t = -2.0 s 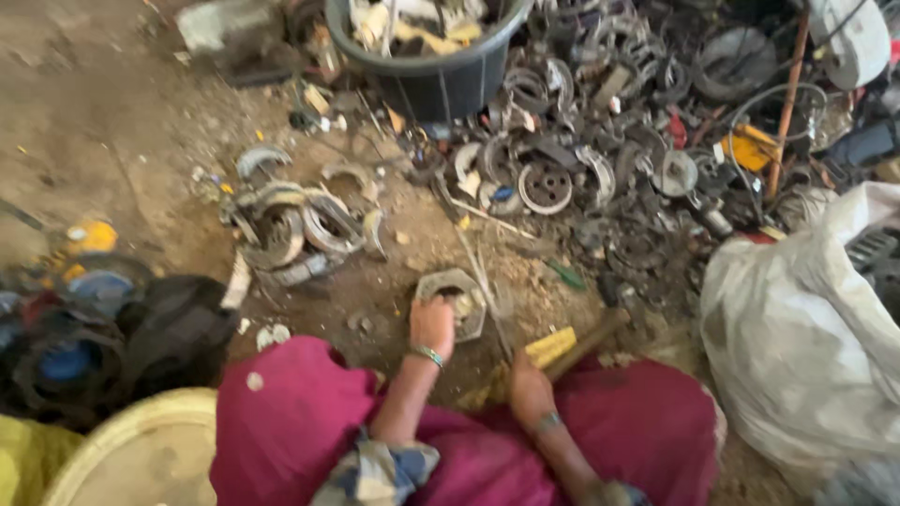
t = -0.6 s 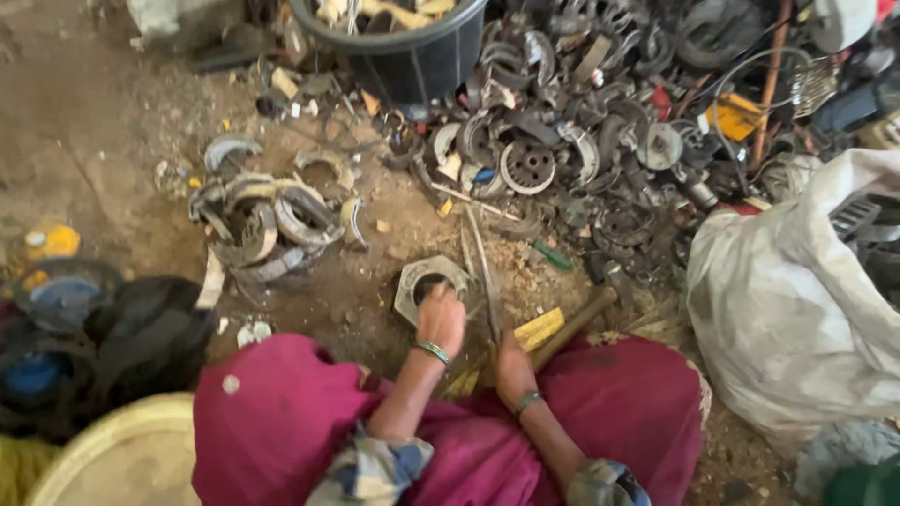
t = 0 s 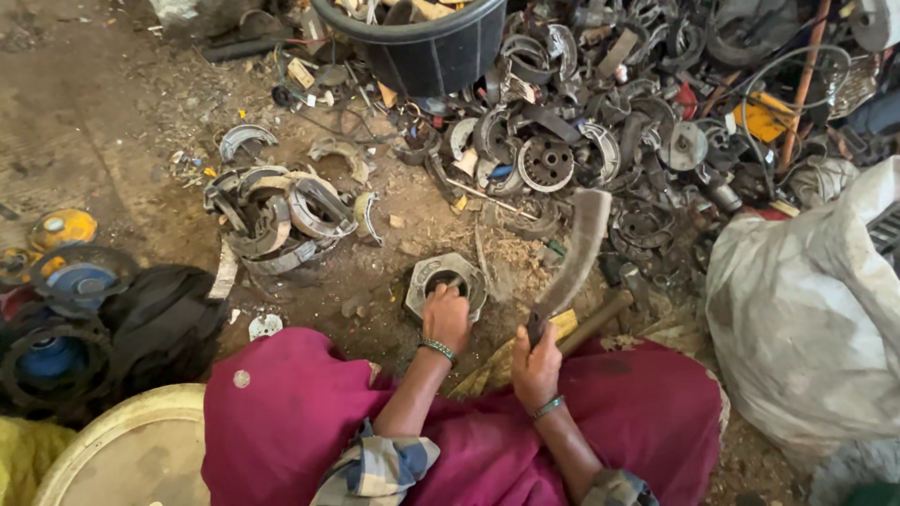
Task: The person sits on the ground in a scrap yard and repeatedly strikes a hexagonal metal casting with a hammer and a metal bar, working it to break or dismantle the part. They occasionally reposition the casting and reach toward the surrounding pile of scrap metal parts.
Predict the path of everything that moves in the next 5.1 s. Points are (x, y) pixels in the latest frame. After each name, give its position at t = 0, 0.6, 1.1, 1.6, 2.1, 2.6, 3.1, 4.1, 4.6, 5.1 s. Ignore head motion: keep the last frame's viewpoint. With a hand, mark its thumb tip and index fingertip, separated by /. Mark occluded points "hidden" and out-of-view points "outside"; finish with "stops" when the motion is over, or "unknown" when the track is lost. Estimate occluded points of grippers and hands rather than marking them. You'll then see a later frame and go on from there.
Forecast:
long curved metal blade: (574, 267) (495, 273) (494, 262) (519, 255) (553, 265) (508, 261) (489, 266) (478, 264) (507, 244) (487, 250)
curved metal brake shoe: (465, 287) (467, 287) (468, 287) (467, 286) (464, 286) (464, 288) (463, 288) (444, 268) (449, 261) (454, 260)
left hand: (466, 313)/(463, 312) (463, 307)/(463, 308) (463, 306)/(462, 306) (461, 307)/(460, 306) (458, 305)/(458, 305) (456, 304)/(456, 302) (456, 301)/(456, 301) (443, 278)/(437, 261) (433, 267)/(436, 255) (443, 271)/(443, 267)
right hand: (516, 335)/(526, 334) (505, 333)/(516, 324) (501, 334)/(513, 328) (503, 330)/(518, 324) (503, 330)/(518, 327) (502, 338)/(508, 324) (495, 333)/(511, 323) (491, 336)/(504, 334) (502, 324)/(514, 323) (501, 320)/(519, 313)

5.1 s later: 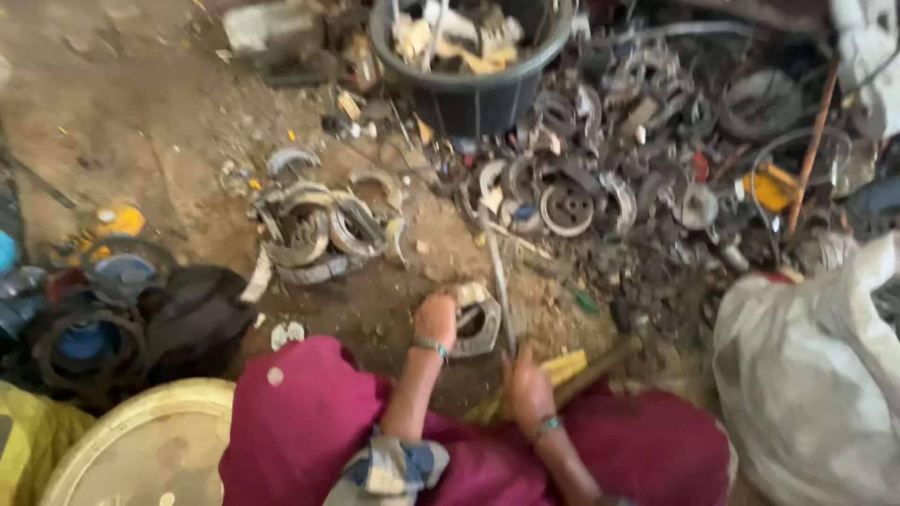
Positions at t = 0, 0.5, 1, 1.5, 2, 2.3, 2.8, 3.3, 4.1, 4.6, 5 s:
long curved metal blade: (499, 288) (515, 295) (517, 306) (514, 312) (512, 318) (581, 283) (541, 306) (533, 313) (537, 311) (538, 324) (538, 324)
curved metal brake shoe: (465, 295) (469, 295) (465, 296) (460, 297) (460, 298) (464, 300) (458, 295) (352, 219) (348, 205) stops
curved grey metal brake shoe: hidden hidden hidden hidden hidden hidden hidden hidden hidden (669, 230) (632, 218)
left hand: (454, 304)/(454, 301) (454, 307)/(455, 303) (450, 305)/(453, 292) (449, 300)/(448, 301) (450, 305)/(445, 306) (448, 305)/(449, 300) (444, 300)/(443, 302) (394, 232)/(364, 220) (450, 287)/(427, 256) (479, 302)/(463, 271) (486, 307)/(470, 274)
right hand: (507, 359)/(524, 353) (521, 356)/(537, 355) (519, 366)/(537, 352) (511, 364)/(525, 359) (513, 365)/(527, 358) (531, 356)/(544, 352) (523, 358)/(536, 355) (523, 343)/(542, 333) (519, 359)/(544, 348) (591, 271)/(623, 248) (635, 219)/(664, 213)

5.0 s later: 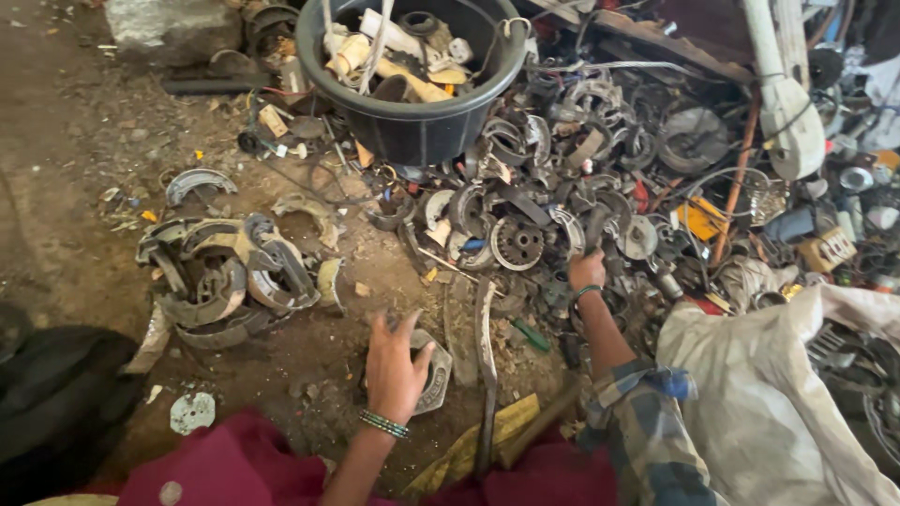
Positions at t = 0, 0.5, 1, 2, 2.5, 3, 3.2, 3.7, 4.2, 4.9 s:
hammer with wooden handle: (543, 419) (543, 419) (543, 419) (543, 419) (543, 419) (578, 386) (580, 396) (542, 392) (517, 392) (592, 407)
curved grey metal brake shoe: (574, 242) (573, 241) (564, 287) (411, 331) (411, 332) (416, 335) (414, 333) (419, 329) (424, 336) (423, 338)
left hand: (431, 346)/(414, 310) (429, 343)/(414, 306) (436, 346)/(424, 308) (411, 363)/(405, 340) (400, 358)/(401, 352) (408, 381)/(406, 364) (407, 378)/(407, 361) (412, 359)/(415, 350) (416, 364)/(417, 368) (419, 374)/(417, 371)
right hand: (576, 243)/(603, 237) (570, 245)/(579, 251) (581, 292)/(579, 292) (539, 363)/(539, 365) (538, 356)/(539, 356) (603, 347)/(578, 328) (587, 335)/(576, 331) (514, 364)/(516, 369) (488, 400)/(499, 391) (535, 390)/(540, 385)

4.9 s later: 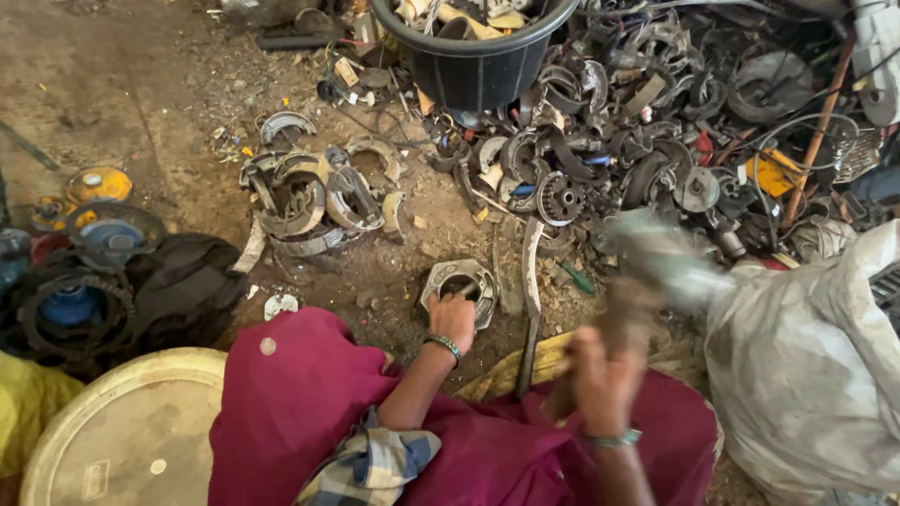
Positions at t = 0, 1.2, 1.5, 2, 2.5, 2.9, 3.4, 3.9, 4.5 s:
hammer with wooden handle: (630, 309) (587, 307) (610, 317) (644, 318) (534, 331) (684, 319) (559, 314) (523, 334) (692, 329)
right hand: (581, 331)/(586, 328) (566, 341)/(570, 333) (565, 338)/(575, 334) (602, 345)/(605, 340) (521, 350)/(531, 351) (619, 338)/(623, 330) (546, 340)/(553, 342) (523, 353)/(536, 348) (609, 342)/(612, 335)

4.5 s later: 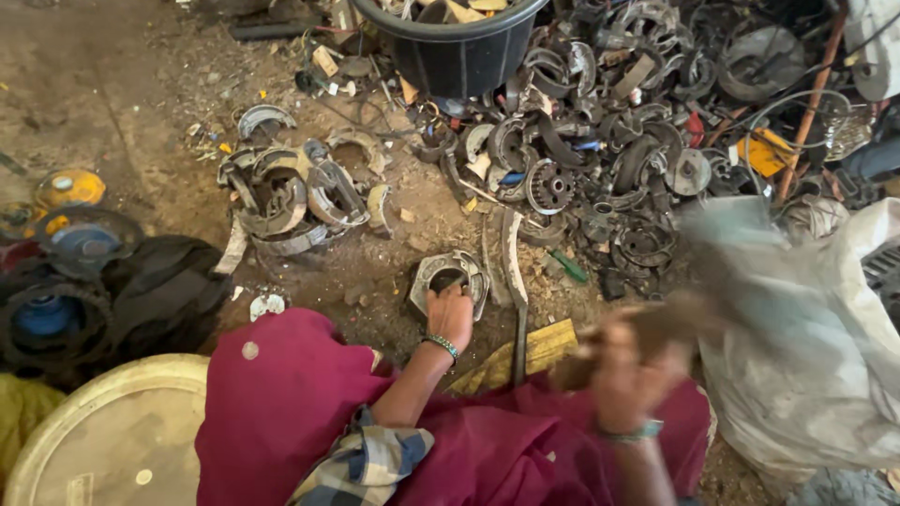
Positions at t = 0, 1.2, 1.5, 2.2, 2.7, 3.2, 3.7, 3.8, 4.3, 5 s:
hammer with wooden handle: (685, 316) (535, 312) (710, 312) (664, 307) (516, 330) (637, 319) (563, 321) (628, 317) (524, 334) (513, 331)
curved grey metal brake shoe: (468, 278) (469, 274) (468, 275) (468, 276) (465, 279) (470, 281) (471, 275) (469, 276) (467, 280) (438, 258)
left hand: (464, 304)/(465, 300) (463, 301)/(464, 291) (473, 312)/(468, 289) (462, 298)/(464, 286) (460, 299)/(462, 291) (466, 303)/(466, 287) (465, 300)/(468, 287) (465, 306)/(468, 289) (464, 302)/(464, 295) (454, 256)/(448, 250)
right hand: (602, 328)/(605, 321) (525, 340)/(541, 331) (622, 331)/(626, 321) (609, 336)/(615, 325) (510, 356)/(520, 344) (580, 344)/(589, 336) (550, 361)/(557, 349) (590, 360)/(590, 350) (515, 360)/(522, 353) (504, 351)/(507, 350)

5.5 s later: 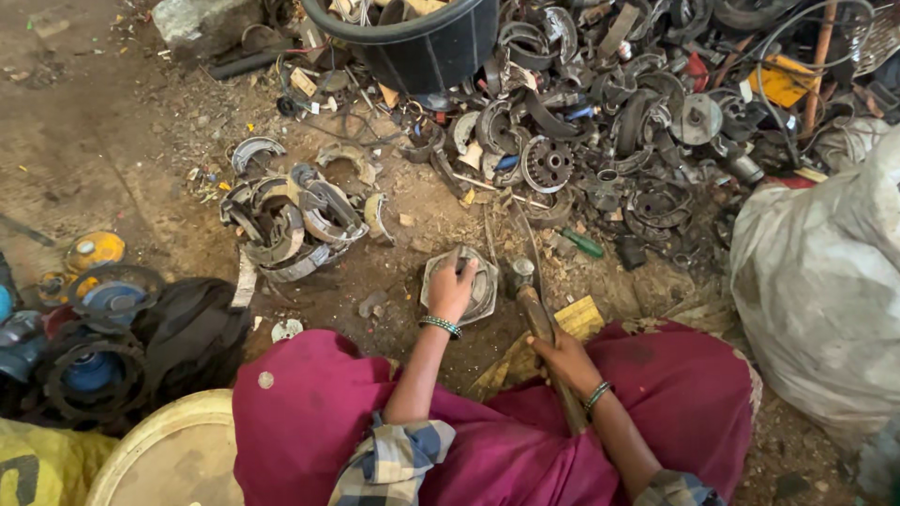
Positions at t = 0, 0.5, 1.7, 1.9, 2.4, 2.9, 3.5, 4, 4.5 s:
hammer with wooden handle: (540, 320) (538, 318) (636, 279) (582, 291) (615, 276) (554, 305) (532, 296) (640, 249) (546, 304)
left hand: (473, 260)/(459, 249) (476, 295)/(472, 294) (476, 303)/(478, 304) (479, 306)/(480, 303) (484, 303)/(479, 298) (481, 300)/(476, 293) (478, 301)/(479, 297) (483, 298)/(479, 284) (478, 289)/(479, 284)
right hand: (530, 340)/(534, 334) (527, 337)/(532, 321) (597, 309)/(612, 294) (557, 318)/(568, 307) (583, 307)/(595, 301) (543, 324)/(556, 313) (529, 314)/(549, 297) (603, 288)/(612, 273) (537, 322)/(547, 316)

